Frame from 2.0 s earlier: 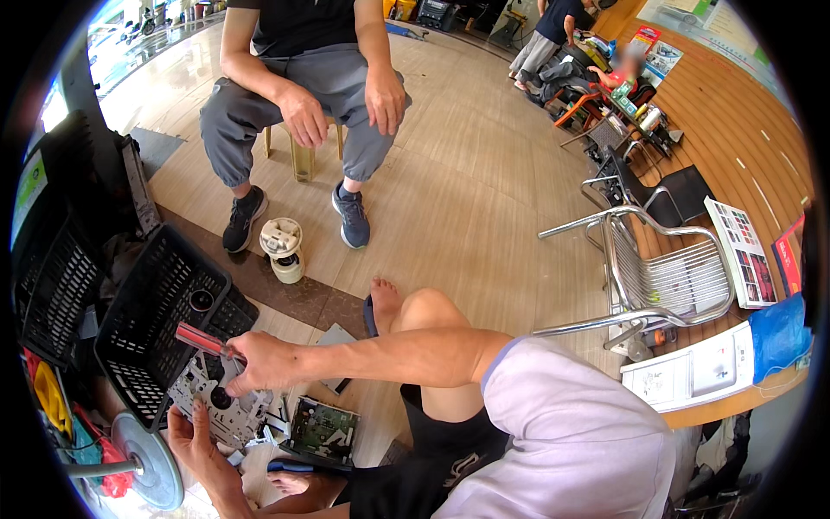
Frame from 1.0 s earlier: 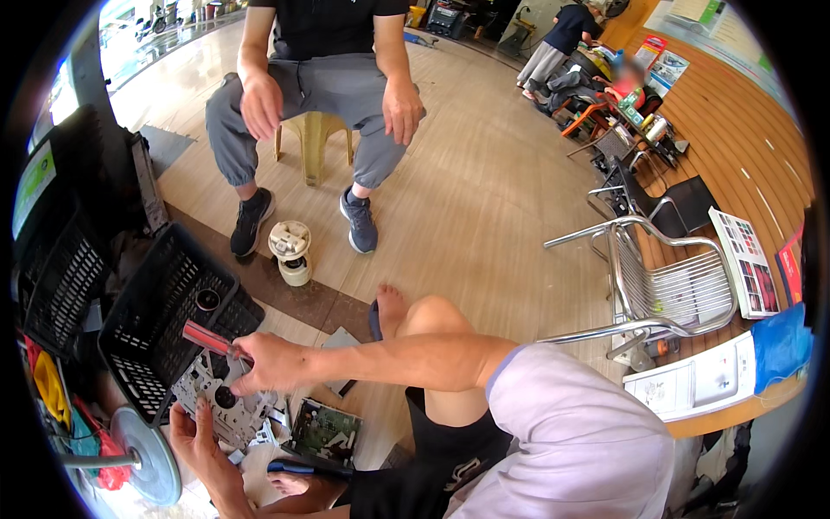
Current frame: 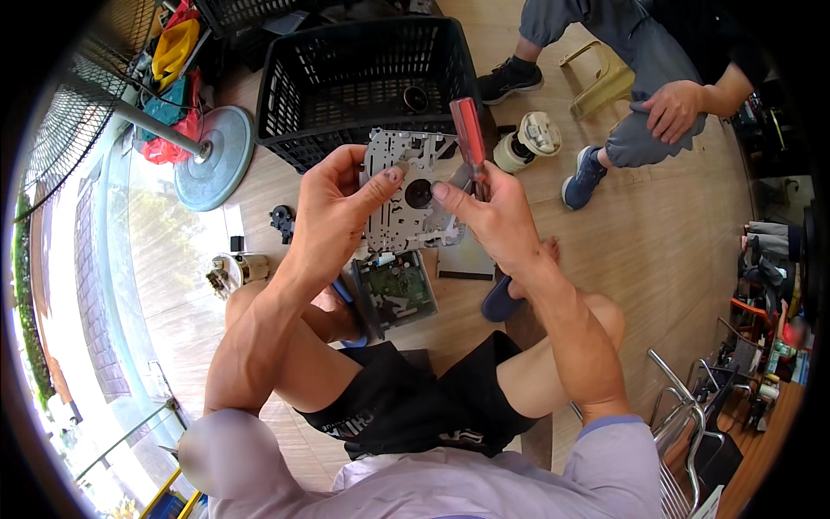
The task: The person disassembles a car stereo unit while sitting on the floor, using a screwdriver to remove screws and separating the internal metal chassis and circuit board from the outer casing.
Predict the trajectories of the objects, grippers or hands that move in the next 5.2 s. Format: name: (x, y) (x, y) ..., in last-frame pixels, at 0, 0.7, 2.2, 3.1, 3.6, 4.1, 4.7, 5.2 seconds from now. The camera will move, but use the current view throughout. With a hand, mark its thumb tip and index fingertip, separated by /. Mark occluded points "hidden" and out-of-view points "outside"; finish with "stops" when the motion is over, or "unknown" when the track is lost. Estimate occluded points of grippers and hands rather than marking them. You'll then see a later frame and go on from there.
red-handled screwdriver: (471, 140) (470, 138) (469, 141) (476, 137) (474, 125) (472, 131) (458, 131) (451, 145)
left hand: (401, 172)/(396, 163) (401, 167)/(396, 158) (407, 167)/(401, 159) (423, 197)/(415, 171) (419, 189)/(415, 164) (417, 192)/(414, 164) (419, 188)/(409, 164) (419, 192)/(408, 168)
right hand: (437, 195)/(443, 185) (438, 191)/(445, 184) (444, 191)/(450, 179) (448, 186)/(449, 183) (451, 178)/(454, 178) (452, 183)/(456, 180) (440, 184)/(444, 180) (438, 195)/(442, 190)

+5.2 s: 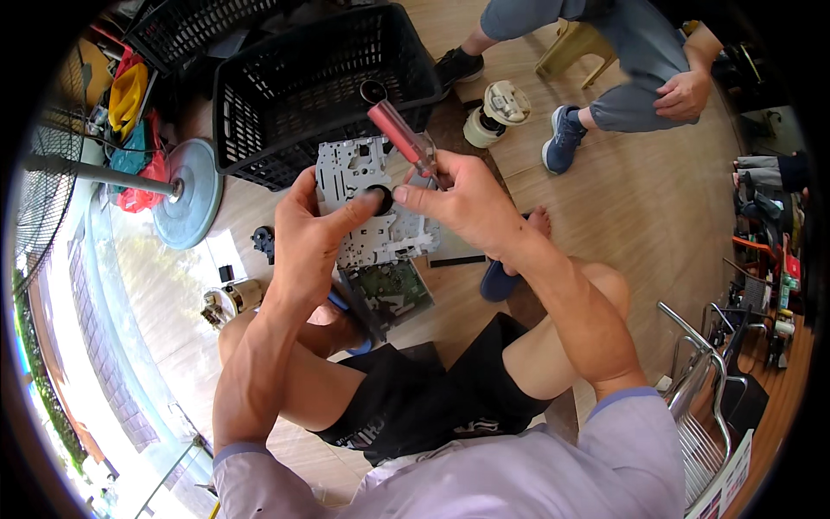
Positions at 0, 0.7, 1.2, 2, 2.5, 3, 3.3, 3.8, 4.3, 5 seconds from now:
perforated metal CD drive mechanism: (371, 202) (356, 191) (354, 214) (355, 212) (359, 214) stops
red-handled screwdriver: (403, 139) (380, 147) (369, 160) (381, 163) (386, 160) stops
left hand: (376, 198)/(362, 174) (351, 205)/(346, 176) (342, 211)/(340, 186) (344, 215)/(338, 188) (351, 213)/(342, 183) (353, 213)/(346, 184) stops
right hand: (399, 196)/(404, 188) (380, 195)/(395, 191) (372, 208)/(390, 194) (374, 210)/(375, 192) (375, 205)/(379, 192) (381, 207)/(386, 194) (387, 207)/(388, 192) (390, 211)/(400, 202) stops

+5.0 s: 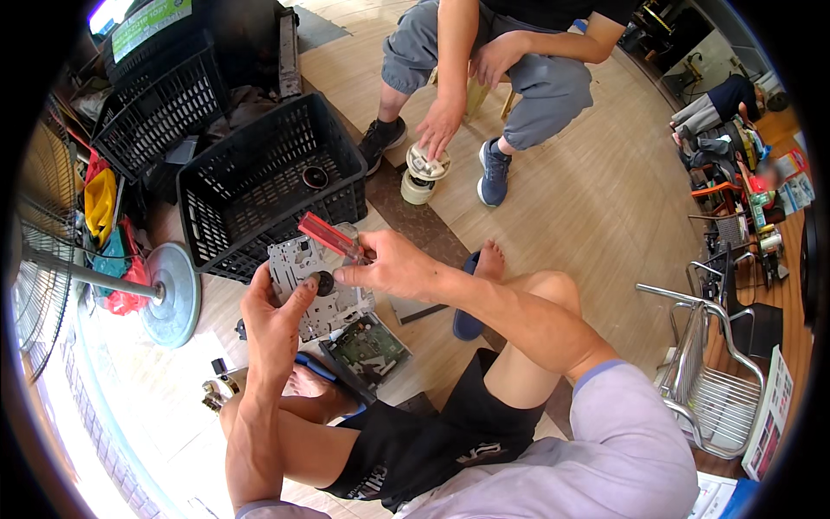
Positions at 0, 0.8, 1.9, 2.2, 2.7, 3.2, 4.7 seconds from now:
perforated metal CD drive mechanism: (320, 284) (319, 283) (317, 285) (323, 262) (342, 254) (363, 229) (293, 262)
red-handled screwdriver: (332, 239) (330, 237) (332, 240) (345, 220) (371, 212) (475, 221) (322, 266)
right hand: (337, 279)/(345, 269) (335, 277)/(345, 268) (331, 279)/(344, 272) (336, 263)/(346, 259) (361, 253)/(374, 241) (448, 247)/(454, 246) (346, 271)/(325, 244)

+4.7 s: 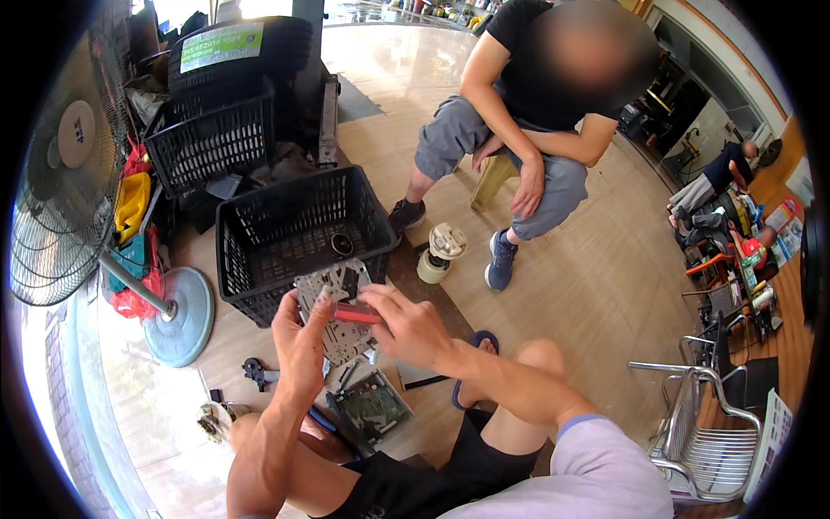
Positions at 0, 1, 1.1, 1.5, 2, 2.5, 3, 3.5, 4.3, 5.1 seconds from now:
perforated metal CD drive mechanism: (337, 306) (351, 311) (349, 313) (345, 319) (349, 323) (347, 316) (343, 324) (340, 324) (344, 324) (349, 325)
red-handled screwdriver: (358, 315) (363, 330) (361, 332) (358, 351) (364, 355) (365, 348) (368, 360) stops
right hand: (377, 324)/(364, 297) (377, 334)/(367, 310) (377, 335)/(366, 312) (375, 344)/(362, 325) (381, 348)/(367, 329) (381, 340)/(365, 319) (376, 351)/(361, 334) (374, 347)/(361, 328) (381, 350)/(364, 330) (385, 354)/(369, 333)

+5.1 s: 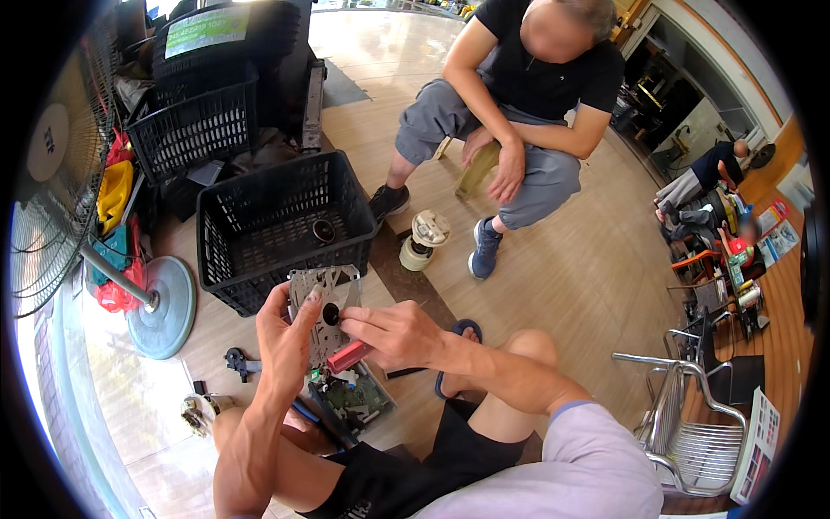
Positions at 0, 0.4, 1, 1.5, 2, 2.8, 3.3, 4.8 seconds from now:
perforated metal CD drive mechanism: (328, 314) (336, 306) (342, 307) (344, 306) (335, 305) (343, 308) (311, 306) (327, 312)
red-handled screwdriver: (350, 354) (358, 353) (372, 349) (364, 359) (364, 355) (363, 359) (325, 349) (327, 359)
left hand: (316, 293)/(315, 288) (321, 286)/(320, 280) (320, 278)/(329, 279) (319, 280)/(328, 278) (311, 277)/(320, 277) (321, 282)/(327, 277) (286, 294)/(282, 281) (305, 294)/(311, 290)
right hand: (366, 344)/(348, 323) (374, 337)/(351, 318) (373, 329)/(358, 310) (374, 345)/(350, 322) (377, 342)/(352, 316) (379, 346)/(356, 324) (357, 341)/(345, 322) (348, 354)/(334, 331)

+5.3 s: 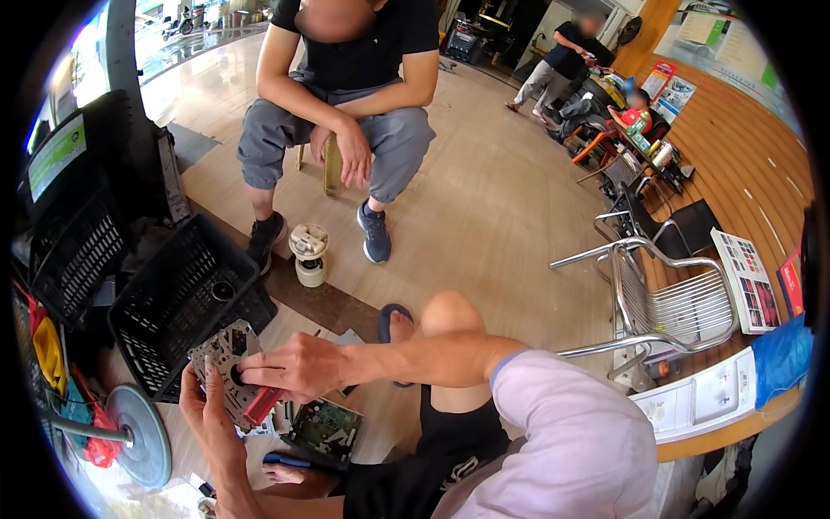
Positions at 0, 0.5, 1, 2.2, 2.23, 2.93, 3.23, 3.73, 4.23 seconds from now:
perforated metal CD drive mechanism: (235, 374) (224, 386) (227, 378) (221, 378) (220, 379) (222, 380) (220, 384) (223, 384) (227, 382)
red-handled screwdriver: (263, 404) (266, 424) (251, 411) (253, 410) (254, 412) (256, 409) (257, 416) (257, 421) (265, 408)
left hand: (206, 367)/(213, 357) (195, 378)/(203, 371) (200, 374)/(207, 367) (189, 374)/(194, 368) (189, 375)/(194, 368) (185, 382)/(187, 370) (188, 381)/(195, 370) stops
right hand: (272, 393)/(249, 376) (275, 408)/(245, 399) (264, 400)/(238, 383) (269, 396)/(244, 380) (269, 397)/(244, 382) (270, 399)/(241, 382) (265, 406)/(241, 390) (269, 406)/(244, 391) (281, 398)/(250, 386)

